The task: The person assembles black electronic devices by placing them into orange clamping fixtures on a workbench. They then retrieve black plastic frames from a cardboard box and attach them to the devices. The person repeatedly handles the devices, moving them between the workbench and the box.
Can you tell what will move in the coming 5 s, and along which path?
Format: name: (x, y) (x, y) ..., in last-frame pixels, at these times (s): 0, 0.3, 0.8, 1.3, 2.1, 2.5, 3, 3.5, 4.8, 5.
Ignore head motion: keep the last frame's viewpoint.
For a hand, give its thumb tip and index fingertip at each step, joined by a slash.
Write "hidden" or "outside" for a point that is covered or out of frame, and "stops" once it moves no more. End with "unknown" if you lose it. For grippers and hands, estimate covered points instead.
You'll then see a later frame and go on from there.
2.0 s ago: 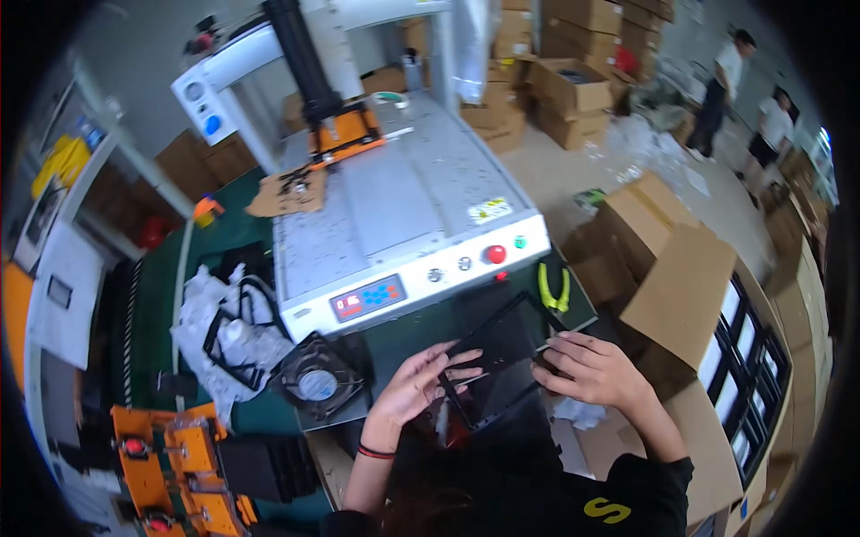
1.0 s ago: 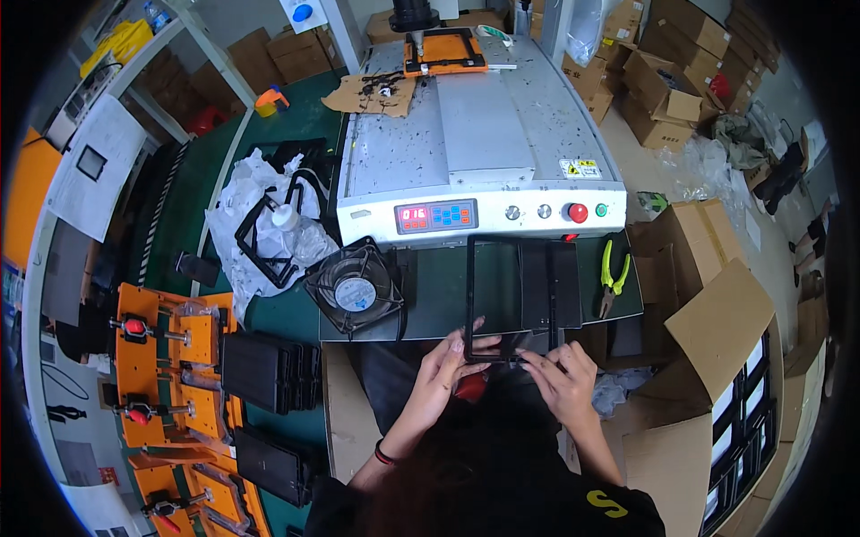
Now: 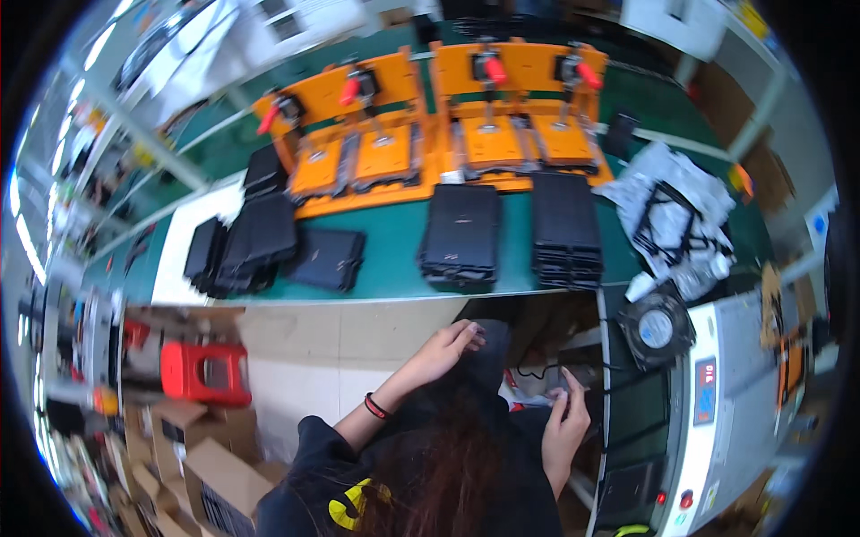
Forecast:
left hand: (469, 325)/(479, 334) (445, 349)/(453, 354) (449, 328)/(436, 332) (393, 460)/(397, 455) (261, 346)/(275, 345) (334, 505)/(340, 501) (341, 495)/(347, 491) (250, 515)/(255, 510) (237, 482)/(251, 480) (238, 488)/(251, 486)
right hand: (564, 396)/(567, 373) (514, 363)/(504, 345) (534, 332)/(530, 327) (449, 304)/(439, 291) (209, 270)/(215, 273) (188, 338)/(195, 347) (171, 398)/(176, 396) (169, 418)/(172, 416) (183, 429)/(184, 426) (176, 430)/(176, 425)

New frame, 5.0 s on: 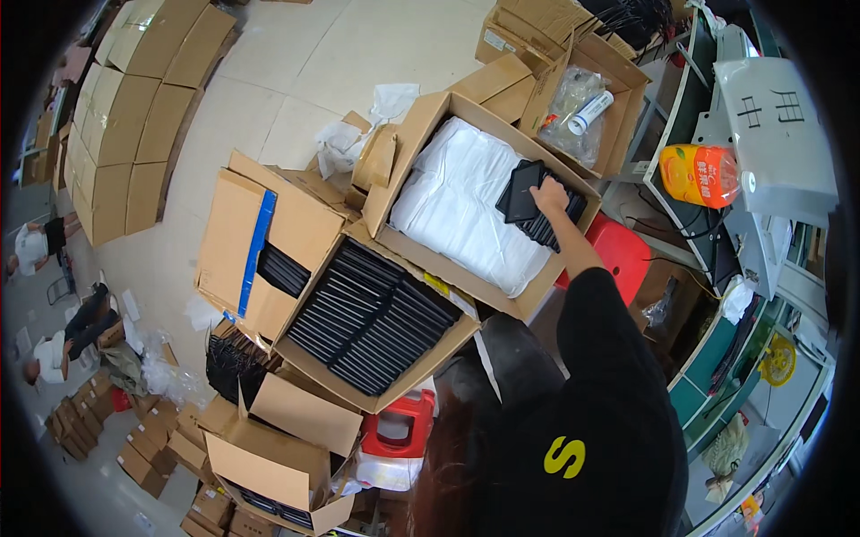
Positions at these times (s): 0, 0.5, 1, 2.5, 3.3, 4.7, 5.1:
black solar panel device: (524, 192) (378, 398) outside outside (464, 289) (482, 179) (482, 178)
left hand: (411, 431)/(410, 426) (396, 433)/(356, 385) outside/(314, 531) outside (464, 302)/(444, 280) (483, 197)/(479, 188) (483, 199)/(478, 190)
right hand: (536, 188)/(544, 187) (440, 440)/(419, 441) outside outside (550, 298)/(553, 279) (562, 239)/(556, 231) (553, 248)/(556, 243)

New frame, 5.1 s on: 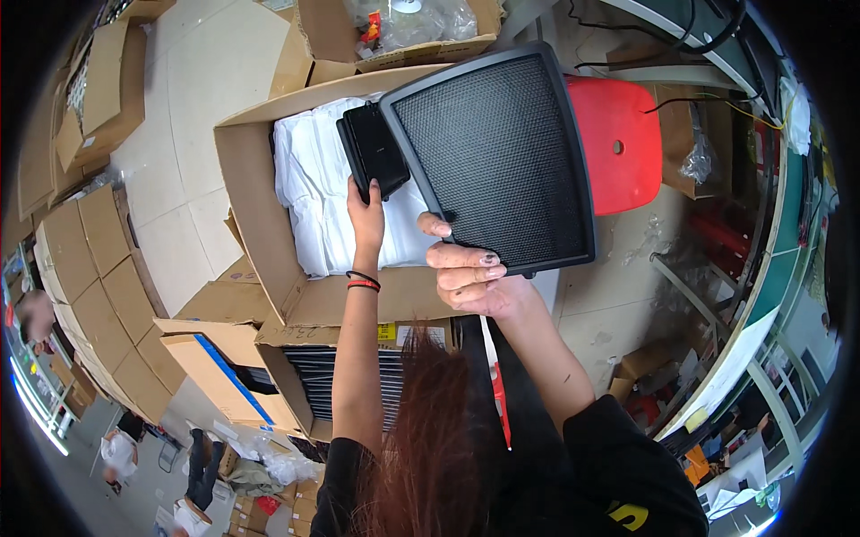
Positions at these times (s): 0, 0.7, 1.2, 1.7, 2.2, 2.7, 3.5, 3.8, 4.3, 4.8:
black solar panel device: (355, 156) (354, 158) (359, 156) (405, 125) hidden hidden hidden hidden hidden hidden
black solar panel device: (492, 164) (427, 141) (417, 134) hidden hidden hidden hidden hidden hidden hidden
black solar panel device: hidden hidden hidden hidden (691, 452) (689, 439) (692, 524) outside (693, 484) (684, 437)
left hand: (373, 180)/(363, 170) (374, 182)/(361, 172) (377, 184)/(374, 174) (420, 161)/(402, 148) (457, 285)/(439, 254) (636, 406)/(647, 381) (705, 508)/(699, 503) (703, 519)/(694, 519) (706, 472)/(703, 460) (693, 423)/(690, 403)
right hand: (450, 234)/(441, 230) (439, 171)/(455, 164) (390, 216)/(384, 187) (476, 317)/(478, 290) (621, 415)/(634, 409) (682, 428)/(686, 447) (684, 531)/outside outside (674, 500)/(672, 500) (673, 456)/(672, 455)

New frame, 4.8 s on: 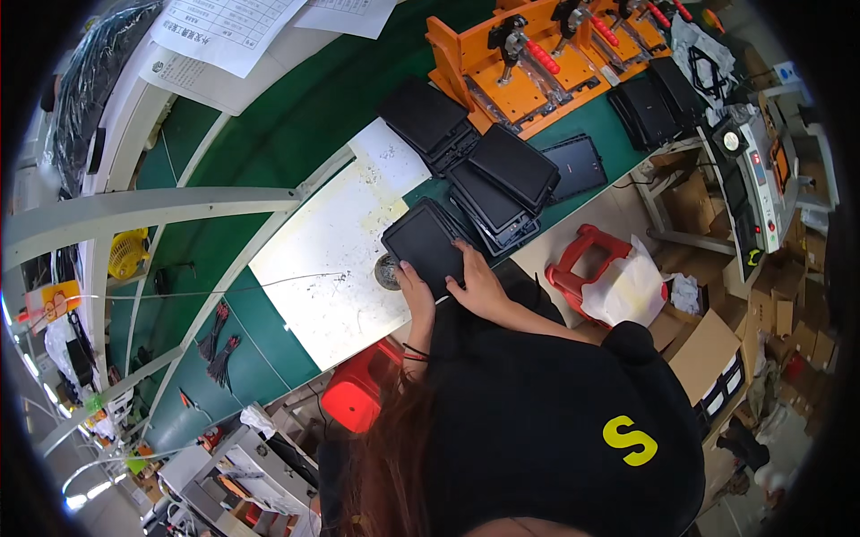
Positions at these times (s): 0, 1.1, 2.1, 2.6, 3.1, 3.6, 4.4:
black solar panel device: (426, 247) (434, 266) hidden hidden hidden hidden hidden
stack of black panel devices: (437, 242) (437, 269) (424, 272) (410, 313) (420, 475) (426, 491) (417, 461)
left hand: (402, 263)/(398, 259) (415, 274)/(429, 270) (411, 291)/(437, 271) (406, 328)/(425, 292) (435, 478)/(428, 450) (435, 495)/(435, 479) (426, 464)/(429, 455)
right hand: (449, 277)/(460, 242) (450, 220)/(464, 237) (426, 260)/(447, 229) (404, 342)/(393, 294) (425, 498)/(395, 485) (422, 506)/(405, 494) (414, 474)/(400, 463)

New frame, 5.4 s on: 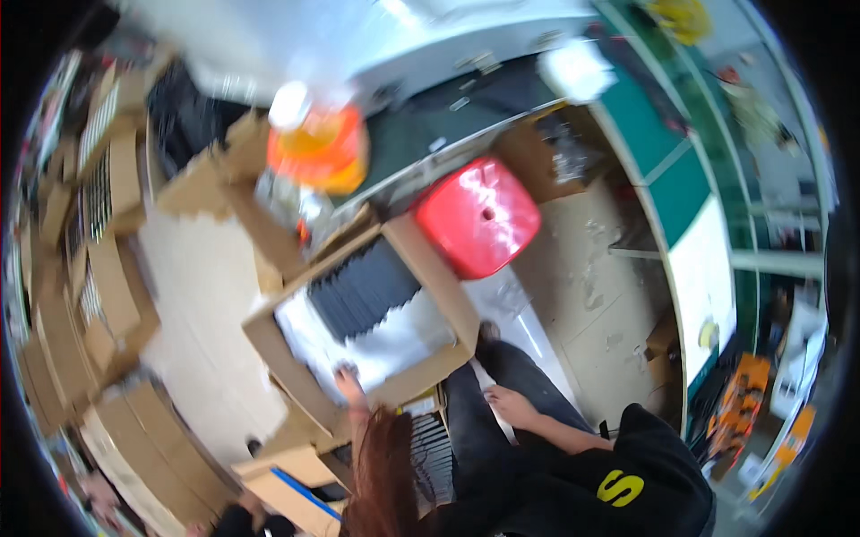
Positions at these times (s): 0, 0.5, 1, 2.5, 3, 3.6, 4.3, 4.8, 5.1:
stack of black panel devices: (708, 390) (708, 390) (708, 390) (704, 384) (696, 379) (696, 374) (693, 392) (566, 450) (458, 455)
left hand: (339, 361)/(343, 356) (462, 334)/(457, 340) (661, 348)/(648, 352) (722, 369)/(708, 366) (721, 364)/(706, 364) (704, 362)/(693, 363) (680, 385)/(674, 382) (530, 463)/(530, 442) (417, 469)/(423, 448)
right hand: (492, 396)/(487, 388) (586, 411)/(580, 409) (686, 422)/(684, 419) (707, 383)/(695, 383) (701, 381)/(678, 381) (710, 382)/(693, 371) (722, 391)/(710, 377) (616, 456)/(580, 450) (490, 469)/(459, 457)

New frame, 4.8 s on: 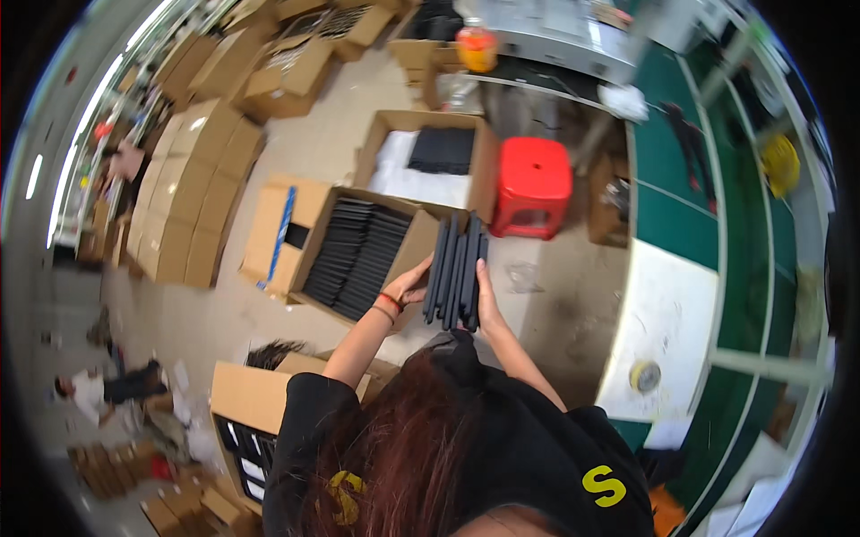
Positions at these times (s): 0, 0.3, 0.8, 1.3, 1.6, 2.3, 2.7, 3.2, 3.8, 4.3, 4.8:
stack of black panel devices: (454, 271) (400, 208) (390, 173) (397, 155) (403, 146) (405, 167) (399, 158) hidden hidden hidden hidden
flat black device with glossy back: (565, 510) (565, 510) (565, 510) (565, 510) (565, 510) (565, 510) (565, 510) (565, 510) (565, 510) (561, 506) outside
left hand: (426, 256)/(439, 260) (372, 201)/(386, 207) (369, 170)/(378, 177) (387, 147)/(392, 152) (384, 142)/(386, 145) (381, 176)/(393, 172) (373, 181)/(382, 183) (461, 255)/(458, 267) (563, 383)/(560, 378) (583, 494)/(581, 471) outside
right hand: (482, 260)/(464, 257) (414, 180)/(403, 191) (402, 147)/(398, 156) (408, 141)/(413, 147) (401, 141)/(413, 132) (425, 167)/(429, 160) (447, 189)/(447, 186) (525, 370)/(523, 365) (534, 511)/(528, 511) (549, 518)/(540, 504) outside

